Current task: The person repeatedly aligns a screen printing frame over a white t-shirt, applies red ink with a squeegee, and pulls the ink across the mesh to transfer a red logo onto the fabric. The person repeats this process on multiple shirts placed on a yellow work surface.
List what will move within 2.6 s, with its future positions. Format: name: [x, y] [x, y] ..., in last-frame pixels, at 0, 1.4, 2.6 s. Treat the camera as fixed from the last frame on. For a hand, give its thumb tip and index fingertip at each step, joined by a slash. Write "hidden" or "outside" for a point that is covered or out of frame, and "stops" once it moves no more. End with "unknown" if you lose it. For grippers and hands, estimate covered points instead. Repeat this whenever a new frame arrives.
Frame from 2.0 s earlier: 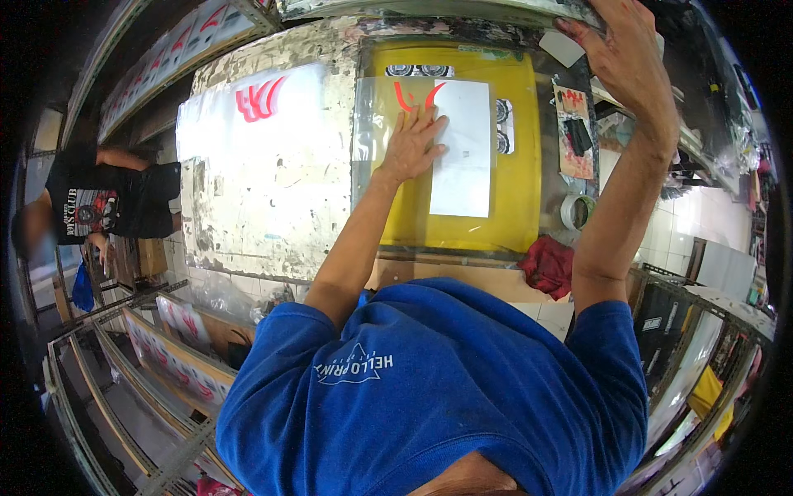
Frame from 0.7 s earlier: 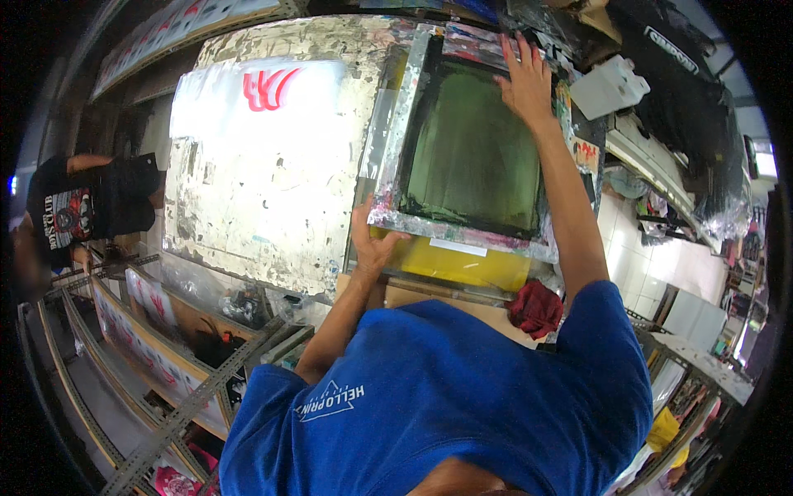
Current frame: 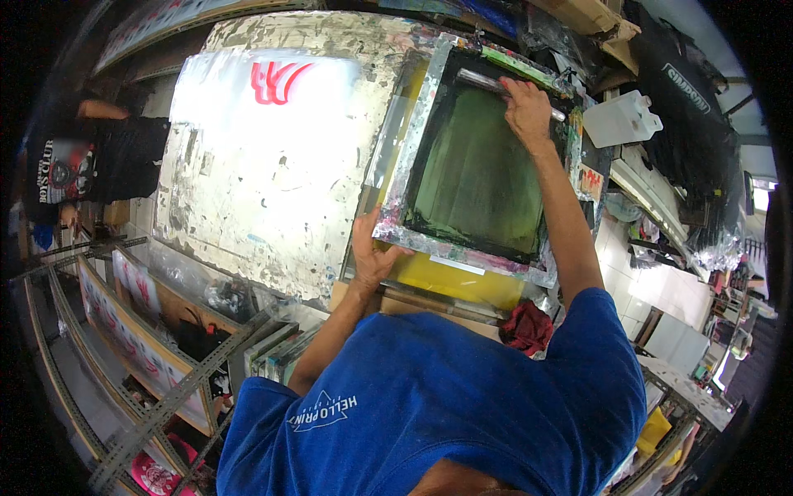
ink-stained squeegee: [508, 93] [519, 141] [507, 89]
right hand: [513, 96]/[503, 77] [535, 154]/[537, 129] [506, 99]/[505, 67]

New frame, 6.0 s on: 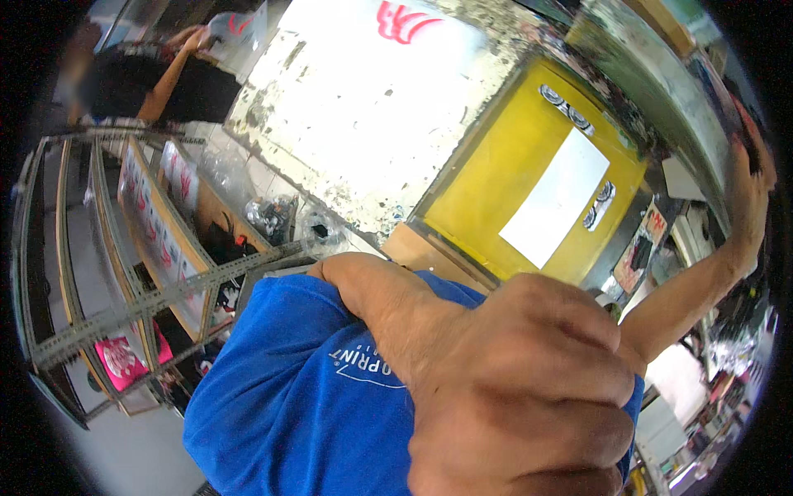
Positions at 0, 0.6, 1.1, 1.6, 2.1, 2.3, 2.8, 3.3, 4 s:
ink-stained screen printing frame: [650, 105] [655, 97] [662, 88] [677, 104] [672, 91] [674, 93] [661, 96] [622, 147] [573, 163]
ink-stained squeegee: [721, 105] [732, 121] [725, 98] hidden hidden hidden hidden [639, 164] [581, 170]
clear plastic bag with red logo: hidden hidden [400, 39] [522, 147] [535, 146] [537, 147] [539, 149] [554, 176] hidden
left hand: [609, 455]/[592, 432] [566, 159]/[539, 160] [436, 68]/[431, 66] [525, 192]/[539, 169] [541, 192]/[555, 166] [541, 191]/[555, 164] [547, 190]/[558, 163] [548, 157]/[525, 98] [474, 215]/[470, 170]
right hand: [738, 134]/[740, 108] [743, 154]/[742, 121] unknown

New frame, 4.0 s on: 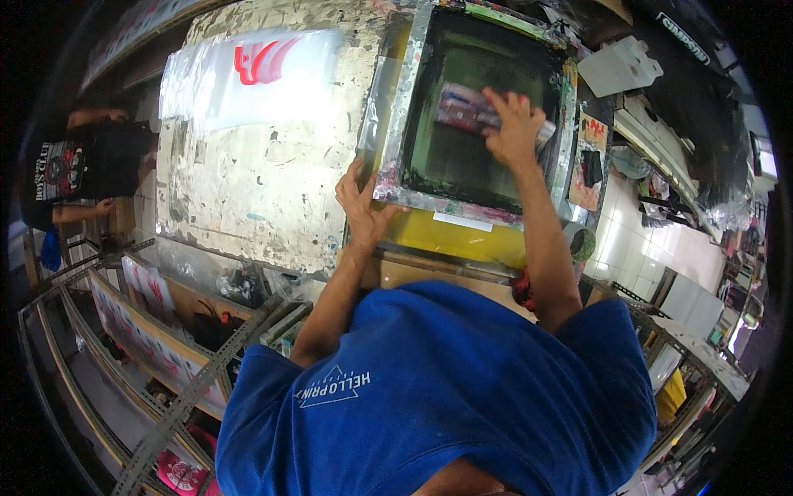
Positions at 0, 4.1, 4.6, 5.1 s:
ink-stained screen printing frame: [478, 112] hidden hidden [559, 38]
clear plastic bag with red logo: hidden [392, 119] [438, 114] [440, 115]
left hand: [405, 209]/[379, 170] [445, 156]/[448, 127] [475, 151]/[480, 120] [478, 150]/[482, 120]

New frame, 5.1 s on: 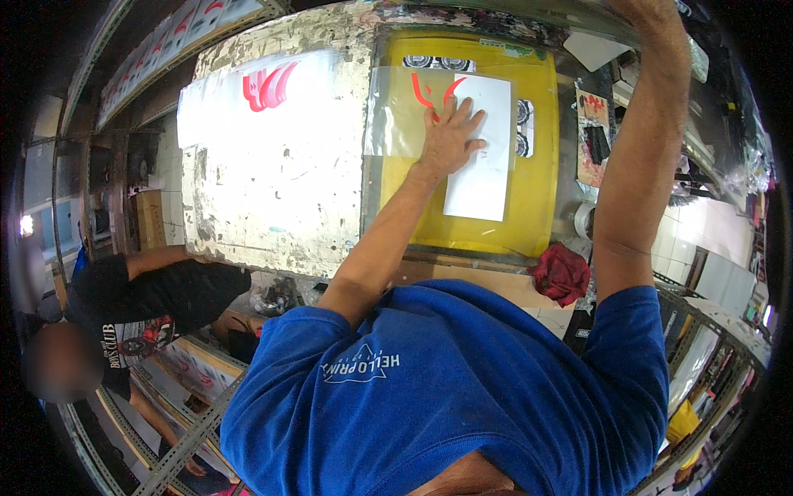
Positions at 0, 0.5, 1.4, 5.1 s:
ink-stained screen printing frame: [508, 11] [474, 34] [477, 108] hidden
left hand: [482, 144]/[481, 114] [436, 104]/[373, 60] [415, 206]/[387, 175] [426, 153]/[419, 126]
right hand: outside [566, 24]/outside [488, 129]/[477, 92] unknown

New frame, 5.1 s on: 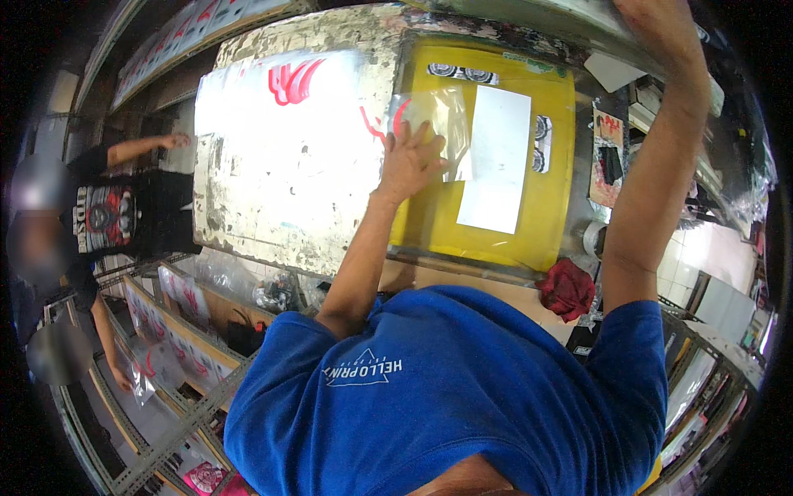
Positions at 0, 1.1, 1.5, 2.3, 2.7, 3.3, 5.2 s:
ink-stained screen printing frame: hidden [541, 20] [516, 44] [496, 121] [492, 124] [496, 121] hidden
ink-stained squeegee: hidden hidden [610, 44] [504, 134] [513, 37] [518, 94] hidden
clear plastic bag with red logo: [399, 136] [460, 127] [466, 132] hidden hidden hidden [311, 141]
left hand: [444, 161]/[440, 134] [504, 164]/[508, 131] [474, 125]/[419, 71] [427, 211]/[401, 181] [428, 215]/[403, 181] [421, 207]/[396, 177] [260, 166]/[251, 170]

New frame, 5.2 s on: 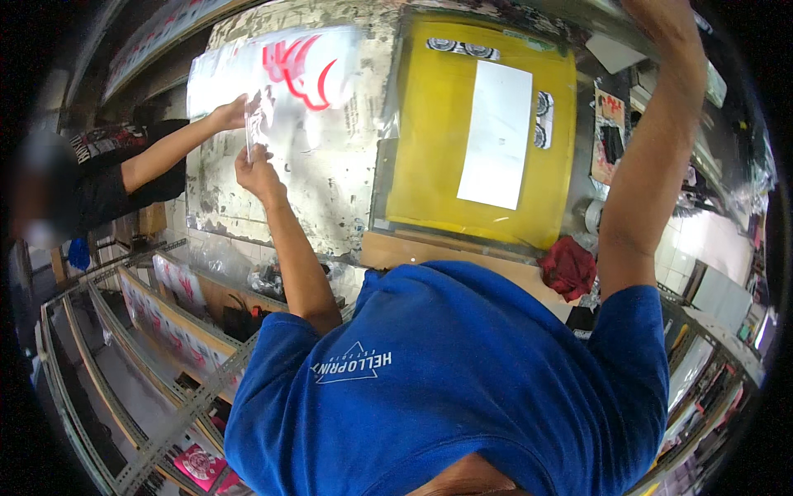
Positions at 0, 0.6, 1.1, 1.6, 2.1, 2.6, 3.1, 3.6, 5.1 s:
ink-stained screen printing frame: hidden outside outside outside outside [507, 62] [502, 95] [495, 100] [559, 21]
ink-stained squeegee: hidden hidden hidden hidden hidden [521, 57] [502, 147] [518, 30] hidden
clear plastic bag with red logo: [310, 109] [161, 274] [161, 274] hidden hidden hidden hidden hidden hidden
clear plastic bag with red logo: hidden [286, 79] [400, 121] [459, 101] [459, 101] [460, 123] hidden hidden [461, 101]
left hand: [255, 142]/[247, 146] [321, 98]/[316, 97] [447, 143]/[440, 112] [491, 134]/[493, 101] [497, 130]/[496, 97] [436, 111]/[377, 64] [428, 185]/[403, 157] [428, 188]/[404, 157] [413, 125]/[402, 120]

